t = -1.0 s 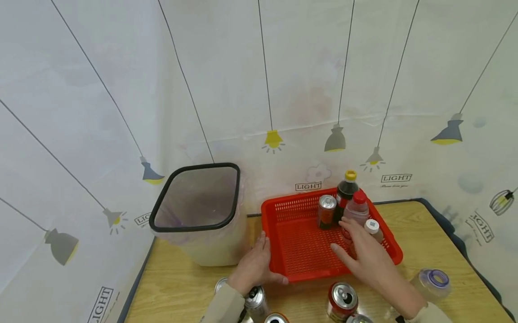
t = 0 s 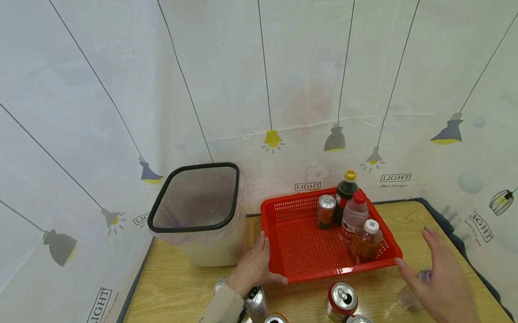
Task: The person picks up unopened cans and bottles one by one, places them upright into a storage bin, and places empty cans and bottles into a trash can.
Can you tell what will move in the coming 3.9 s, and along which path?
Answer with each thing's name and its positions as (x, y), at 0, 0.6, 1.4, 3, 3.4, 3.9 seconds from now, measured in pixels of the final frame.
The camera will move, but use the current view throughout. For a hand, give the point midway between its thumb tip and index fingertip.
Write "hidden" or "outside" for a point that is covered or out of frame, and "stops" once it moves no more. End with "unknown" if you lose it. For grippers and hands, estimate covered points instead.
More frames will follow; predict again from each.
clear plastic bottle with purple neck ring: (416, 291) (416, 291) (422, 285) hidden (435, 259) (340, 206)
right hand: (402, 239) (423, 252) (408, 264) unknown

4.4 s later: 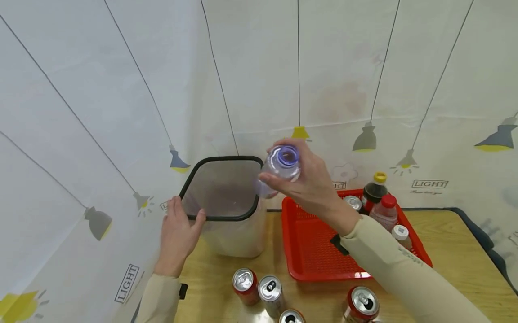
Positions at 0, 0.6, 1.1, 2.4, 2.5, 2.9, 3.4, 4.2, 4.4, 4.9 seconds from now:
clear plastic bottle with purple neck ring: hidden (233, 180) (246, 211) stops
opened red can with yellow and white label: (361, 307) (361, 307) (361, 307) (361, 307) (361, 307) (361, 307) (361, 308) (363, 303) (364, 302) (363, 289)

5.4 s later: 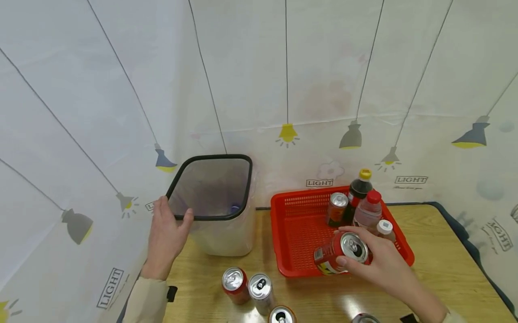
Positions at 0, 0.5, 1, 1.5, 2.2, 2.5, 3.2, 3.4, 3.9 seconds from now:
opened red can with yellow and white label: (341, 254) (310, 219) (284, 198) (255, 185) (231, 192) (227, 196) hidden hidden hidden
right hand: (334, 239) (310, 208) (285, 189) (256, 178) (227, 189) (224, 193) (249, 188) (275, 189) (326, 222)

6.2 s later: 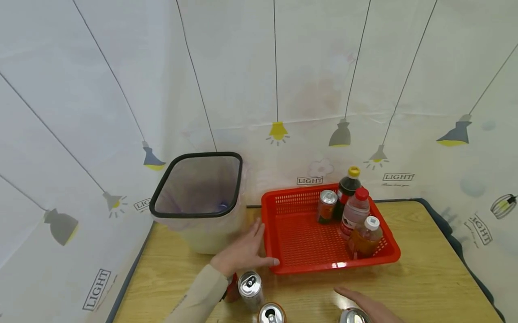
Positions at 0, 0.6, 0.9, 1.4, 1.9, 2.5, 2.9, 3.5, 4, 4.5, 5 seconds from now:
short silver Diet Coke can: (352, 317) (350, 316) (351, 311) (345, 253) (324, 229) (321, 228) (322, 229) (323, 229) (322, 228) (323, 229) (326, 225)
right hand: (335, 298) (337, 314) (341, 303) (336, 242) (317, 220) (312, 219) (314, 220) (318, 219) stops

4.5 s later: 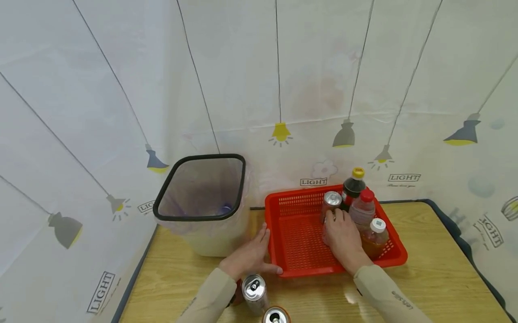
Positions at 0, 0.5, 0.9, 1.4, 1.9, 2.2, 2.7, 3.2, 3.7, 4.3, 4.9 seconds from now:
tall silver can with black tab: (255, 294) (255, 294) (255, 294) (255, 294) (255, 294) (255, 294) (256, 294) (256, 292) (256, 286) (252, 273) (270, 257)
left hand: (276, 244) (276, 243) (271, 237) (264, 254) (262, 266) (263, 275) (266, 285) (264, 286) (263, 280) (258, 267) (277, 253)
right hand: (326, 218) (325, 221) (339, 234) (378, 245) (387, 243) (383, 243) stops

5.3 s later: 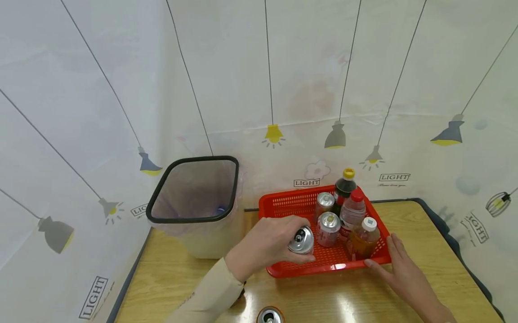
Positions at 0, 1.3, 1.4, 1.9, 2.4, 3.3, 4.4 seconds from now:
tall silver can with black tab: (301, 242) (342, 246) (341, 247) (344, 244) (338, 243) stops
left hand: (309, 241) (345, 241) (344, 242) (346, 238) (338, 234) (289, 234) (237, 255)

